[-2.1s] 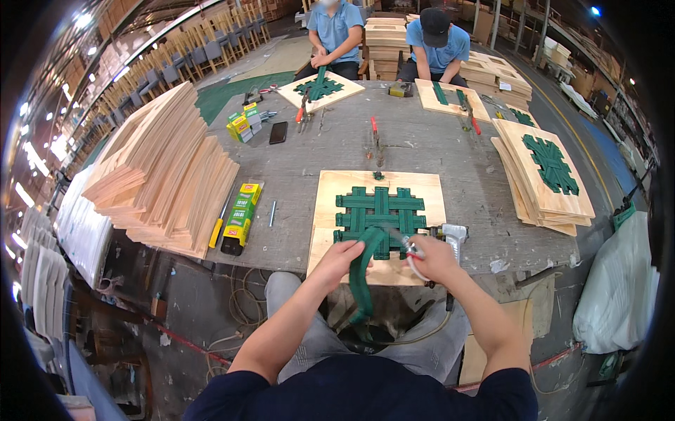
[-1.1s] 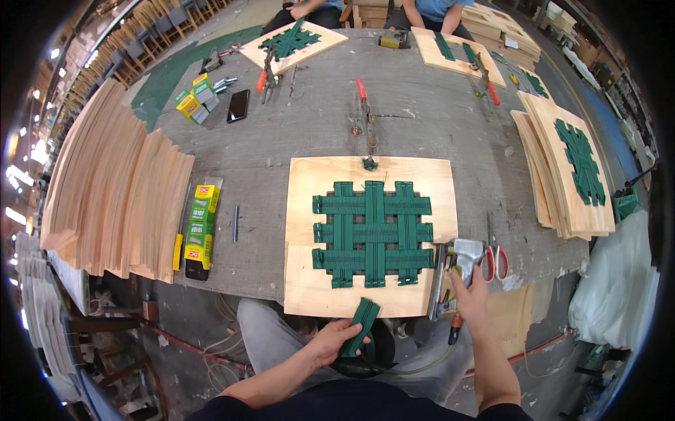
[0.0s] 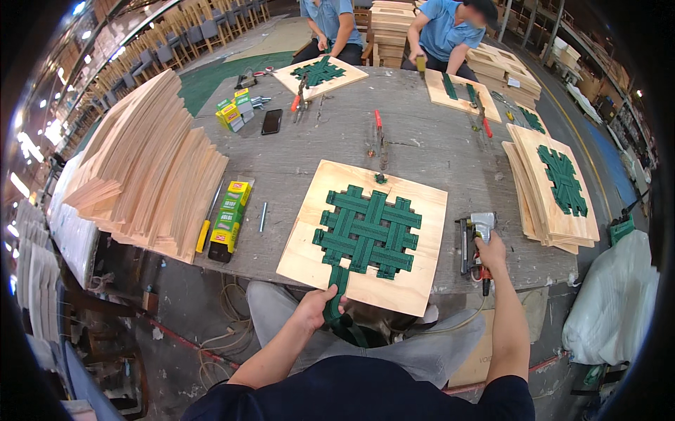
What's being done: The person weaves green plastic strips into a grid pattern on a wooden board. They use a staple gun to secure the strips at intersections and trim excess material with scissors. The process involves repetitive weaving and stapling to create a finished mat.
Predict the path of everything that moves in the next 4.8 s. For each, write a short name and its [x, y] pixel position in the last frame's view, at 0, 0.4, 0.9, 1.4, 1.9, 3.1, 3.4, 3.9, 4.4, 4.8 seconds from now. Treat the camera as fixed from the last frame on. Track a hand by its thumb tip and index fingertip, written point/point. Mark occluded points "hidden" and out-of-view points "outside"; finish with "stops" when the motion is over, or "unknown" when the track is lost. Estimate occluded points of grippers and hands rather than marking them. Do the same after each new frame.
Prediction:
long green webbing strap: [335, 295] [348, 307] [385, 252] [361, 200] [377, 215] [410, 273] stops
left hand: [335, 284]/[343, 290] [351, 298]/[358, 298] [353, 202]/[356, 203] [308, 131]/[319, 124] [363, 162]/[372, 155] [376, 241]/[367, 238] [369, 229]/[365, 227] [353, 214]/[361, 214] [358, 216]/[359, 218] [360, 217]/[360, 218]
right hand: [477, 236]/[488, 232] [448, 250]/[451, 239] [426, 311]/[424, 306] [416, 305]/[411, 291] [363, 296]/[357, 279] [371, 257]/[378, 245] [369, 253]/[376, 244] [385, 223]/[380, 237] [384, 218]/[376, 237] [380, 220]/[366, 231]

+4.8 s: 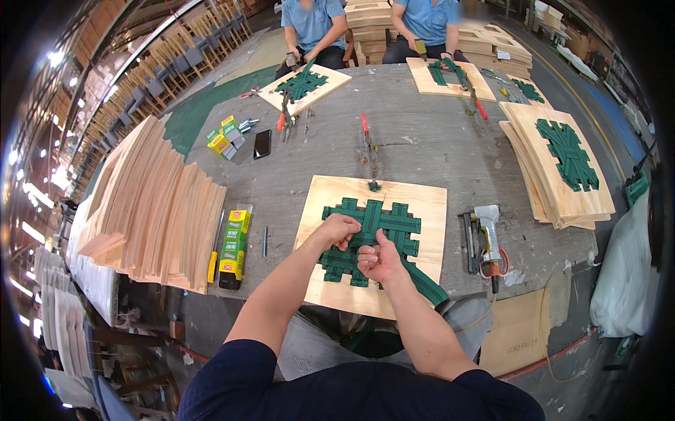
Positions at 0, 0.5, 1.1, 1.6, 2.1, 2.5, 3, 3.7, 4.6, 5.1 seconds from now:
long green webbing strap: [420, 282] [415, 277] [401, 271] [401, 272] [403, 276] [397, 275] [393, 273] [394, 272] [397, 271] [403, 277]
left hand: [361, 228]/[361, 228] [362, 224]/[361, 226] [339, 197]/[341, 193] [351, 206]/[348, 197] [346, 207]/[347, 213] [352, 220]/[353, 223] [346, 217]/[351, 221] [341, 218]/[339, 215] [345, 221]/[337, 204] [346, 222]/[337, 206]
right hand: [381, 228]/[367, 242] [379, 228]/[362, 236] [432, 303]/[445, 295] [429, 298]/[439, 300] [441, 308]/[444, 309] [374, 221]/[375, 213] [360, 216]/[358, 210] [351, 210]/[350, 205] [344, 198]/[348, 194] [482, 223]/[493, 223]

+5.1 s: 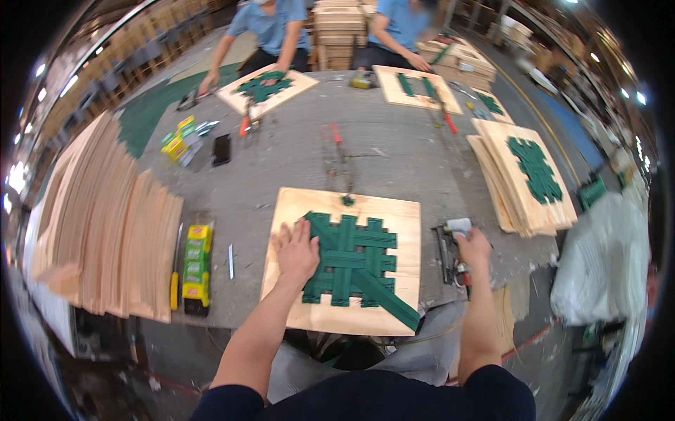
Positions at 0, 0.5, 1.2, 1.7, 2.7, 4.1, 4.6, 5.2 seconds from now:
silver pneumatic staple gun: [454, 245] [461, 236] [330, 221] [326, 219] [322, 228] [455, 246] stops
left hand: [314, 238]/[303, 220] [314, 235]/[303, 218] [317, 235]/[305, 218] [317, 236]/[305, 219] [311, 238]/[307, 228] [333, 338]/[340, 337] [346, 318]/[361, 328] [343, 332]/[351, 347]
right hand: [451, 233]/[459, 232] [458, 224]/[462, 215] [310, 212]/[317, 209] [309, 215]/[314, 211] [305, 223]/[311, 218] [454, 218]/[451, 227] [430, 281]/[436, 277] [387, 322]/[398, 325]

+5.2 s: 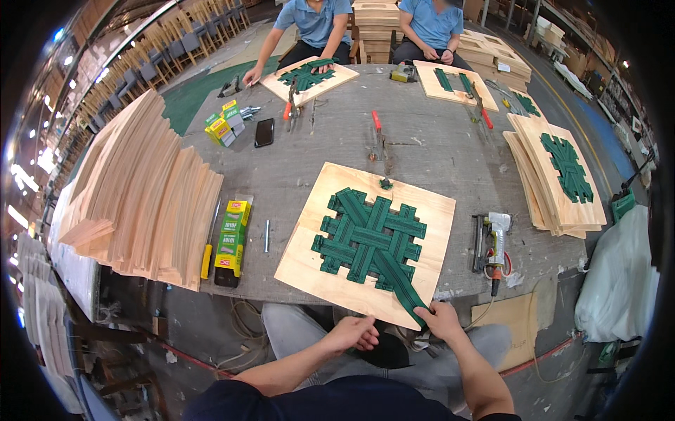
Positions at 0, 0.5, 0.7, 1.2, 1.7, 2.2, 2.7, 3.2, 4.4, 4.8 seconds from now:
long green webbing strap: [400, 283] [408, 300] [406, 302] [401, 287] [413, 315] [413, 319] [410, 312] [404, 298] [406, 292] [406, 290]
silver pneumatic staple gun: [493, 241] [493, 241] [493, 241] [493, 241] [493, 241] [493, 241] [493, 241] [493, 241] [497, 237] [476, 284]
left hand: [372, 314]/[377, 332] [432, 325]/[438, 339] [439, 338]/[433, 357] [401, 345]/[412, 317] [393, 315]/[420, 298] [397, 314]/[421, 303] [401, 323]/[424, 309] [422, 335]/[421, 315] [431, 323]/[423, 315] [433, 325]/[430, 316]
right hand: [416, 310]/[427, 315] [443, 353]/[441, 364] [448, 310]/[436, 319] [411, 305]/[406, 315] [421, 332]/[415, 345] [422, 338]/[418, 351] [417, 329]/[415, 341] [414, 326]/[410, 335] [497, 234]/[506, 228] [470, 276]/[474, 265]

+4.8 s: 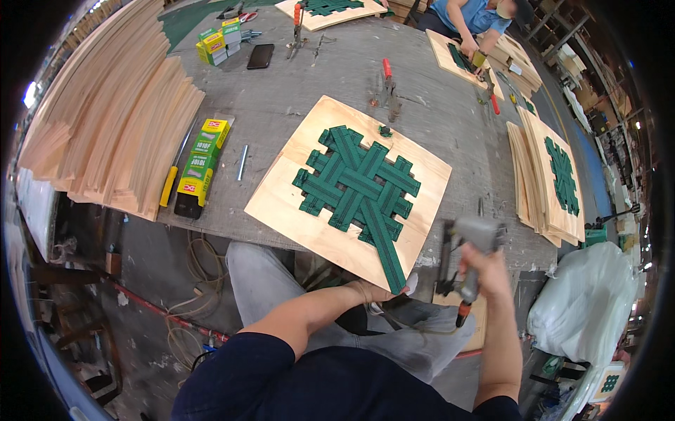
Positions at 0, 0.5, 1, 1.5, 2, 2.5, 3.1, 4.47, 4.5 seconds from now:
long green webbing strap: [384, 249] [386, 247] [385, 247] [383, 235] [392, 260] [358, 241] [359, 245] [384, 241] [382, 240]
silver pneumatic staple gun: [470, 256] [416, 264] [412, 267] [405, 273] [430, 270] [428, 270] [415, 266] [445, 209] [443, 207]
left hand: [405, 291]/[402, 282] [409, 288]/[410, 278] [408, 289]/[410, 278] [408, 287]/[410, 275] [413, 300]/[412, 303] [380, 197]/[383, 211] [377, 201]/[381, 212] [388, 261]/[381, 258] [385, 260]/[377, 257]
right hand: [462, 246]/[466, 237] [401, 264]/[404, 256] [396, 270]/[401, 250] [389, 270]/[393, 258] [413, 264]/[416, 251] [407, 261]/[410, 256] [396, 261]/[401, 252] [438, 192]/[450, 204] [437, 192]/[448, 203]

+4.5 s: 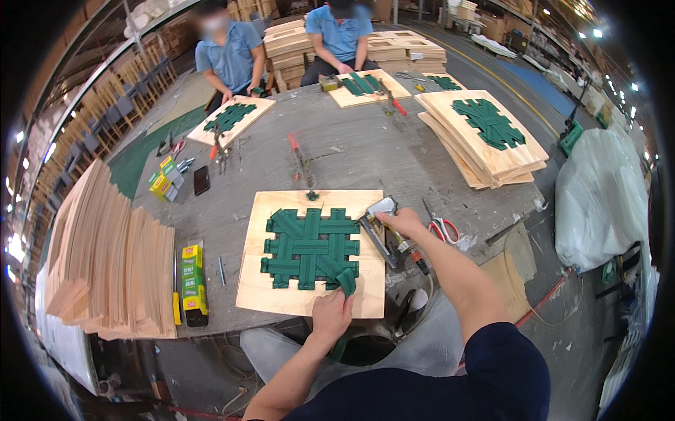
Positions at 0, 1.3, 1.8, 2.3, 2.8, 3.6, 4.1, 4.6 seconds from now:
wooden board with woven green webbing: [311, 250] [311, 250] [311, 250] [311, 250] [311, 250] [314, 250] [315, 251] [337, 243]
long green webbing strap: [346, 282] [332, 289] [329, 293] [325, 293] [316, 349] [263, 324] [274, 328] [314, 343]
red-handled scissors: [440, 226] [389, 271] [378, 277] [395, 257] [450, 223] stops
silver pneumatic staple gun: [387, 227] [385, 228] [385, 228] [385, 228] [385, 228] [442, 208] stops
left hand: [356, 296]/[350, 297] [331, 260]/[338, 273] [332, 263]/[337, 276] [317, 298]/[327, 306] [299, 326]/[303, 327] [253, 303]/[237, 296] [271, 318]/[252, 307] [302, 327]/[294, 322]
right hand: [380, 218]/[399, 219] [395, 278]/[390, 259] [390, 280]/[381, 266] [393, 260]/[392, 243] [409, 229]/[414, 220] [435, 216]/[446, 200] [366, 295]/[366, 273] [422, 225]/[426, 211]

